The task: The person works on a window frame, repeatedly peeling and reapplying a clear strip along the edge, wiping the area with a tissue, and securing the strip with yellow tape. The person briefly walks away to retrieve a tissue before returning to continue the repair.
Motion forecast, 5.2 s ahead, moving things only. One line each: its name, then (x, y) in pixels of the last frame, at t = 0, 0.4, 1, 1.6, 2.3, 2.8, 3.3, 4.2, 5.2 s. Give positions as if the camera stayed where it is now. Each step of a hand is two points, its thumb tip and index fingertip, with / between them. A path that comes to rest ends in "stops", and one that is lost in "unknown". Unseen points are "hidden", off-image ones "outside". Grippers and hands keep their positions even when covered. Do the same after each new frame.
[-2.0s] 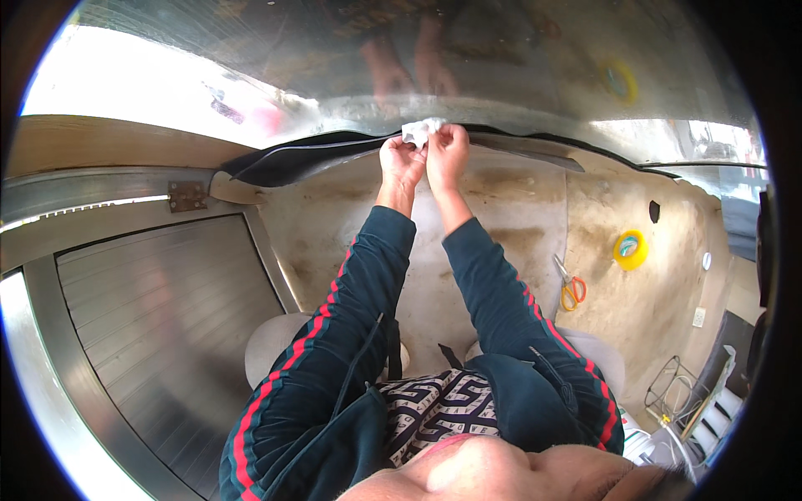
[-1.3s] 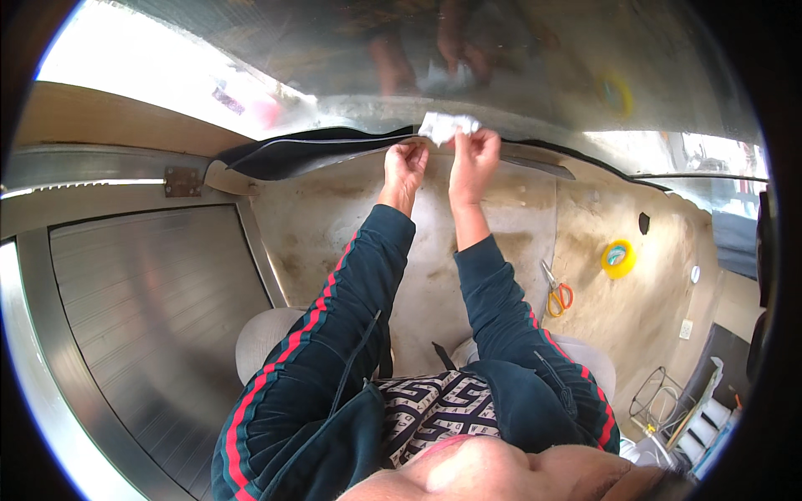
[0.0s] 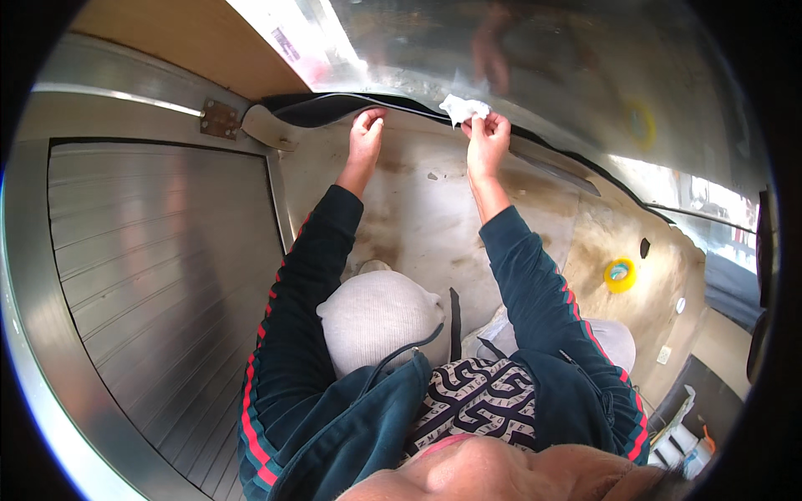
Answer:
crumpled white tissue: (464, 109) (363, 85) (396, 109) (604, 353) hidden hidden hidden hidden hidden
yellow roll of clear tape: (619, 274) (619, 274) (619, 274) (619, 274) (619, 274) (611, 263) (568, 221) (568, 222) (560, 221)
left hand: (382, 121)/(385, 110) (366, 116)/(368, 105) (362, 117)/(362, 108) (363, 137)/(363, 134) (439, 191)/(440, 180) (479, 226)/(481, 212) (553, 242)/(570, 166) (558, 226)/(554, 180) (545, 193)/(545, 191)
right hand: (476, 113)/(484, 114) (372, 89)/(380, 88) (424, 108)/(423, 99) (622, 357)/(623, 351) (623, 288)/(627, 296) (612, 265)/(613, 267) (594, 222)/(574, 218) (595, 237)/(560, 220) (554, 253)/(559, 238)

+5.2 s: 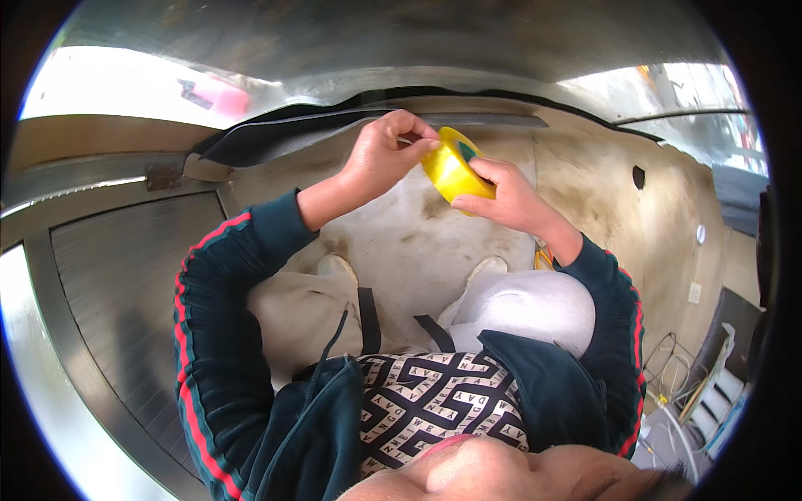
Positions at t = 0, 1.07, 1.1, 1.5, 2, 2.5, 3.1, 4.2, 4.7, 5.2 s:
yellow roll of clear tape: (459, 167) (413, 178) (412, 180) (413, 181) (396, 180) (385, 190) (361, 198) (328, 124) (317, 126) (309, 127)
left hand: (430, 142)/(429, 140) (406, 150)/(397, 138) (403, 151)/(394, 139) (398, 155)/(398, 156) (369, 149)/(368, 149) (294, 156)/(292, 155) (240, 163)/(243, 163) (185, 148)/(184, 151) (180, 150)/(182, 146) (176, 152)/(179, 142)
right hand: (455, 204)/(468, 185) (418, 171)/(433, 175) (415, 173)/(430, 177) (412, 205)/(432, 182) (436, 211)/(437, 174) (433, 214)/(436, 178) (432, 203)/(439, 169) (352, 156)/(359, 120) (336, 152)/(348, 115) (327, 154)/(340, 115)

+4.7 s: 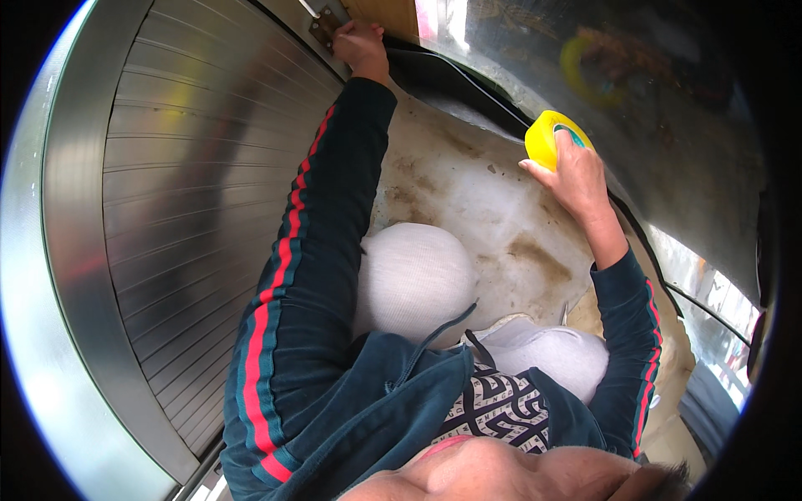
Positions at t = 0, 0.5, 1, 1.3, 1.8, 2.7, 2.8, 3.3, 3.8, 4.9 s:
yellow roll of clear tape: (558, 143) (555, 139) (557, 137) (561, 138) (561, 139) (599, 200) (605, 213) (623, 238) (629, 200) (616, 189)
left hand: (346, 23)/(350, 20) (340, 20)/(350, 15) (363, 28)/(356, 21) (405, 37)/(379, 22) (404, 34)/(377, 20) (394, 40)/(373, 14) (395, 40)/(374, 17) (403, 36)/(378, 24) (420, 41)/(378, 25) (458, 45)/(441, 45)
right hand: (528, 162)/(559, 146) (525, 159)/(558, 142) (527, 158)/(560, 142) (532, 164)/(562, 144) (534, 167)/(560, 144) (598, 220)/(611, 181) (611, 226)/(613, 193) (623, 241)/(630, 232) (608, 200)/(629, 198) (603, 185)/(627, 184)

